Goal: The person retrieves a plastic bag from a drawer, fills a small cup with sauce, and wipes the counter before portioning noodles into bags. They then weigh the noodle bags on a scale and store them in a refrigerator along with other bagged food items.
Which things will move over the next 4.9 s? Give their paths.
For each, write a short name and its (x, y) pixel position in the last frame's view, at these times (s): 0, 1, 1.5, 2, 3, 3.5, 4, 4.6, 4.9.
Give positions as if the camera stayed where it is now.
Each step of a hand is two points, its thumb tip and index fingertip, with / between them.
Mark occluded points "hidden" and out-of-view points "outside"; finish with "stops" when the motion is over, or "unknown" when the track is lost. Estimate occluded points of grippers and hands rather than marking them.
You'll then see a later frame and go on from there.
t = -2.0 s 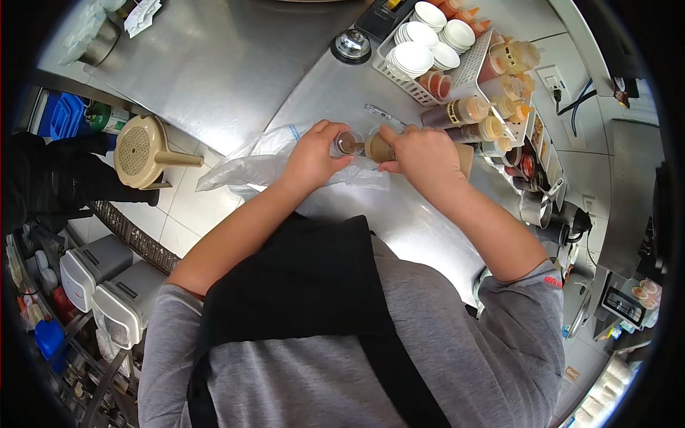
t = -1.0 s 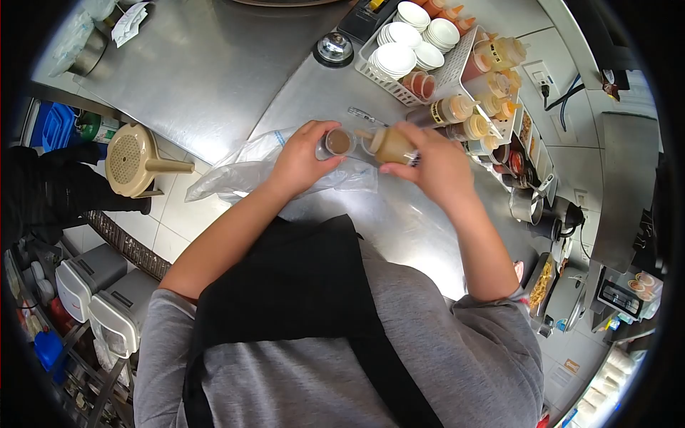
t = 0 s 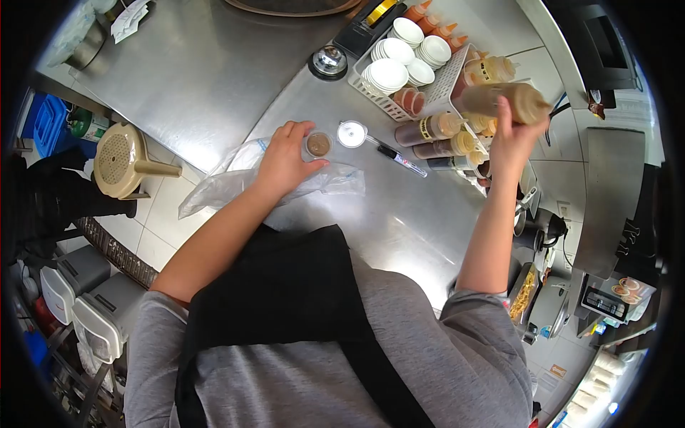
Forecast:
small clear sauce cup: (317, 144) (313, 147) (314, 145) (316, 146) outside outside outside hidden hidden
squeeze bottle of brown sauce: (501, 102) (472, 100) (472, 100) (472, 100) hidden hidden hidden hidden hidden
small clear cup lid: (351, 134) (317, 143) (315, 141) (316, 143) outside outside outside hidden hidden
translucent plastic bag with blue print: (252, 180) (252, 180) (252, 180) (252, 180) (123, 95) (114, 94) (82, 210) (58, 203) (32, 261)
left hand: (322, 160)/(314, 132) (313, 158)/(313, 130) (314, 154)/(314, 134) (315, 131)/(315, 135) (159, 96)/(157, 95) (140, 87)/(139, 82) (59, 186)/(63, 186) (69, 223)/(76, 214) (56, 247)/(46, 241)
right hand: (502, 97)/(529, 101) (318, 154)/(322, 132) (317, 156)/(321, 129) (316, 158)/(319, 128) outside outside (117, 163)/(118, 170) (78, 153)/(80, 152) (50, 244)/(49, 239)

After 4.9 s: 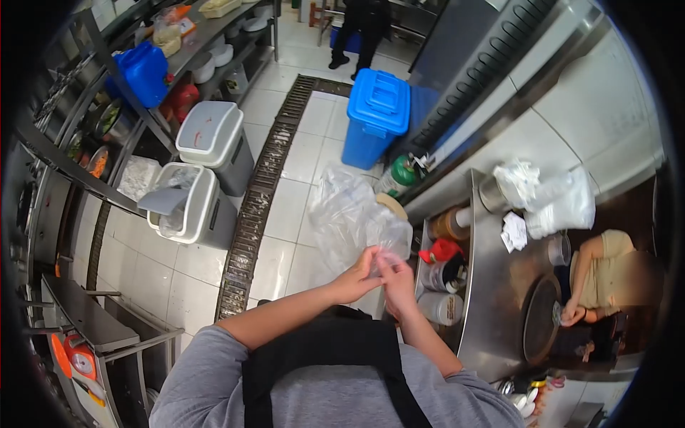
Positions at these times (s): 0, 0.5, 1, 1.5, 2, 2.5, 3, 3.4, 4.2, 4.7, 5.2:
translucent plastic bag with blue print: (353, 219) (349, 133) (247, 54) (203, 25) (183, 18) (179, 3) (175, 15) (177, 20) (185, 26) (192, 28) (183, 24)
wrapped noodle portion: hidden hidden hidden hidden hidden hidden hidden hidden hidden (166, 31) (148, 55)
left hand: (380, 277)/(374, 246) (338, 141)/(341, 139) (241, 78)/(239, 70) (200, 58)/(204, 53) (184, 45)/(181, 44) (178, 16)/(171, 14) (169, 35)/(170, 31) (178, 36)/(176, 33) (190, 39)/(181, 37) (191, 41)/(184, 39) (186, 38)/(177, 36)
right hand: (379, 263)/(379, 253) (379, 178)/(381, 173) (261, 76)/(257, 75) (225, 26)/(219, 26) (183, 1)/(179, 3) (175, 28)/(170, 30) (155, 29)/(152, 28) (138, 42)/(139, 42) (163, 33)/(156, 33) (171, 33)/(162, 29) (150, 55)/(140, 54)

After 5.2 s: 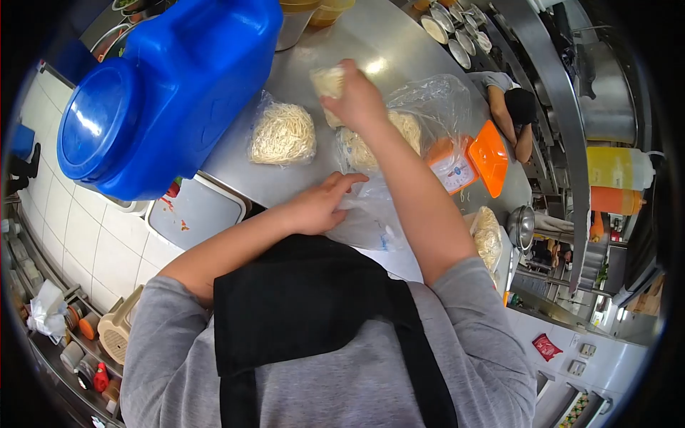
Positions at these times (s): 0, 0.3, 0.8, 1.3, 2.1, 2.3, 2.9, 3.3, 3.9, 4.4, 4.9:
translucent plastic bag with blue print: (369, 217) (343, 202) (339, 214) (351, 224) (362, 205) (373, 200) (368, 217) (371, 221) (369, 225) (375, 226) (384, 226)
wrapped noodle portion: (359, 148) (359, 148) (359, 148) (360, 139) (430, 151) (345, 209) (379, 199) (380, 211) (393, 222) stops
wrapped noodle portion: (388, 142) (388, 142) (388, 142) (388, 142) (388, 142) (388, 142) (388, 142) (388, 142) (378, 133) (431, 189) (377, 225)
left hand: (342, 211)/(364, 180) (317, 183)/(325, 163) (287, 213)/(294, 194) (320, 242)/(321, 221) (327, 226)/(325, 198) (330, 225)/(332, 189) (327, 240)/(341, 226) (341, 250)/(355, 234) (353, 257)/(361, 238) (351, 245)/(355, 237) (347, 254)/(347, 252)
right hand: (324, 99)/(343, 63) (338, 156)/(366, 100) (383, 228)/(378, 216) (348, 150)/(368, 132) (419, 160)/(444, 137) (344, 228)/(363, 196) (375, 213)/(393, 194) (379, 222)/(395, 209) (367, 137)/(389, 128) (413, 198)/(443, 178) (372, 236)/(394, 218)

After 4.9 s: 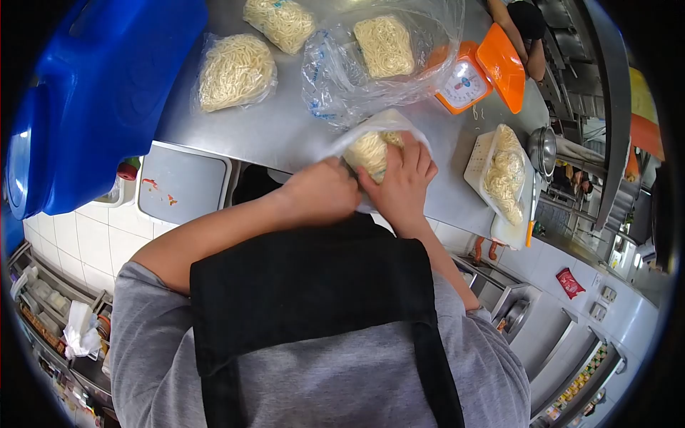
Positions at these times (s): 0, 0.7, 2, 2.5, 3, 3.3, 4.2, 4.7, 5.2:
translucent plastic bag with blue print: (380, 153) (378, 155) (384, 154) (379, 180) (393, 192) (416, 183) (398, 184) (397, 181) (409, 164)
wrapped noodle portion: (279, 21) (279, 21) (279, 21) (279, 21) (279, 21) (279, 21) outside (425, 154) (434, 164)
wrapped noodle portion: (369, 153) hidden (387, 176) (387, 176) (387, 176) hidden hidden hidden hidden
wrapped noodle portion: (383, 46) (369, 44) (413, 187) (362, 191) (366, 197) hidden hidden hidden hidden
left hand: (339, 195)/(339, 192) (375, 198)/(378, 181) (344, 211)/(351, 189) (320, 214)/(329, 211) (341, 222)/(353, 217) (358, 225)/(372, 221) (370, 195)/(376, 169) (384, 165)/(441, 121) (378, 175)/(407, 141)
right hand: (367, 168)/(391, 142) (369, 44)/(393, 23) (421, 178)/(434, 155) (364, 205)/(346, 205) (433, 144)/(435, 127) (457, 141)/(453, 121) (383, 6)/outside (416, 162)/(443, 128) (250, 86)/(228, 56)

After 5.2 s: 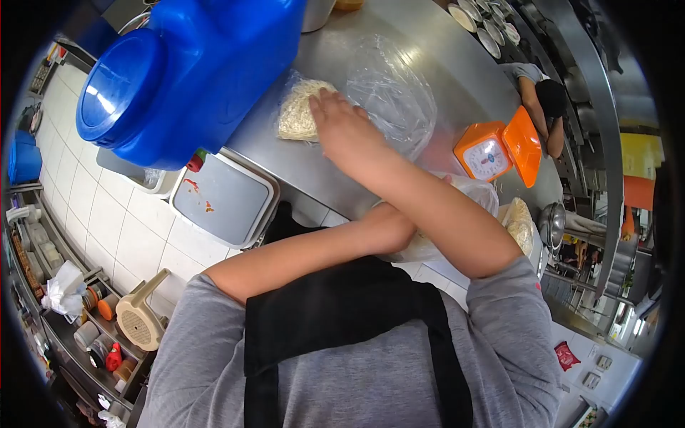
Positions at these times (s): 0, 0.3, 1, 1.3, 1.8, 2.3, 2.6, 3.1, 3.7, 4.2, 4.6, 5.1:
translucent plastic bag with blue print: (439, 219) (441, 216) (434, 223) (434, 223) (434, 223) (434, 223) (434, 223) (434, 223) (434, 223) (452, 208) (439, 211) (435, 210)
crinkled clear plastic bag: (391, 96) (391, 96) (391, 96) (391, 96) (391, 96) (391, 96) (391, 96) (391, 96) (391, 96) (391, 96) (391, 96) (366, 215)
large wrapped noodle portion: (305, 110) (299, 100) (402, 112) (419, 139) (397, 133) (373, 124) (392, 138) (489, 203) (445, 218) (455, 202) (464, 201) hidden
wrapped noodle portion: (464, 215) (469, 219) (494, 236) (494, 236) (494, 236) (494, 236) (494, 236) hidden hidden hidden hidden hidden
left hand: (412, 226)/(440, 201) (409, 220)/(428, 201) (391, 205)/(403, 188) (425, 156)/(427, 143) (393, 147)/(408, 133) (379, 142)/(387, 128) (363, 150)/(422, 162) (479, 255)/(521, 175) (428, 246)/(443, 191) (441, 284)/(445, 283) (410, 106)/(418, 59) (346, 250)/(355, 230)
right hand: (327, 128)/(316, 98) (313, 112)/(301, 86) (443, 115)/(422, 105) (464, 127)/(446, 102) (457, 134)/(457, 112) (379, 172)/(391, 124) (359, 222)/(411, 131) (510, 226)/(516, 199) (455, 231)/(468, 206) (432, 219)/(466, 202) (440, 227)/(473, 203) (463, 226)/(489, 197)

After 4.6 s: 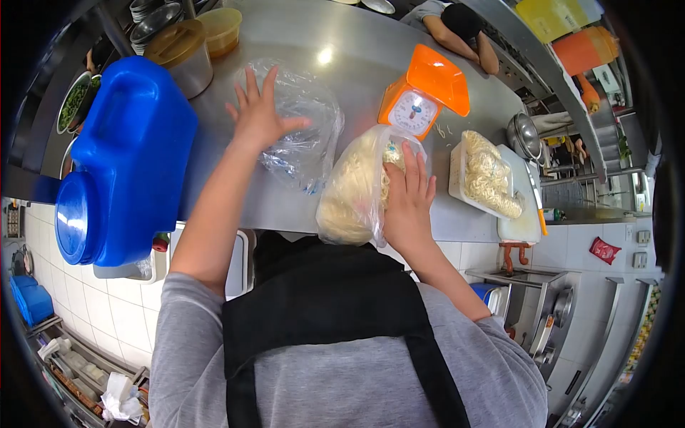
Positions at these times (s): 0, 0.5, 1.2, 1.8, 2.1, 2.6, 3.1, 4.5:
translucent plastic bag with blue print: (369, 187) (365, 189) (366, 180) (366, 180) (366, 180) (366, 180) (363, 177) (403, 179)
crinkled clear plastic bag: (298, 128) (299, 226) hidden hidden hidden hidden hidden hidden
left hand: (297, 111)/(277, 69) (304, 262)/(304, 241) (137, 261)/(124, 271) (138, 248)/(132, 253) (164, 257)/(153, 255) (393, 220)/(395, 184) (414, 228)/(413, 213) (421, 217)/(453, 202)
right hand: (376, 202)/(392, 165) (393, 191)/(400, 151) (394, 158)/(412, 122) (414, 216)/(432, 194) (457, 227)/(465, 222) (528, 199)/(528, 195) (435, 177)/(427, 168) (443, 241)/(445, 219)

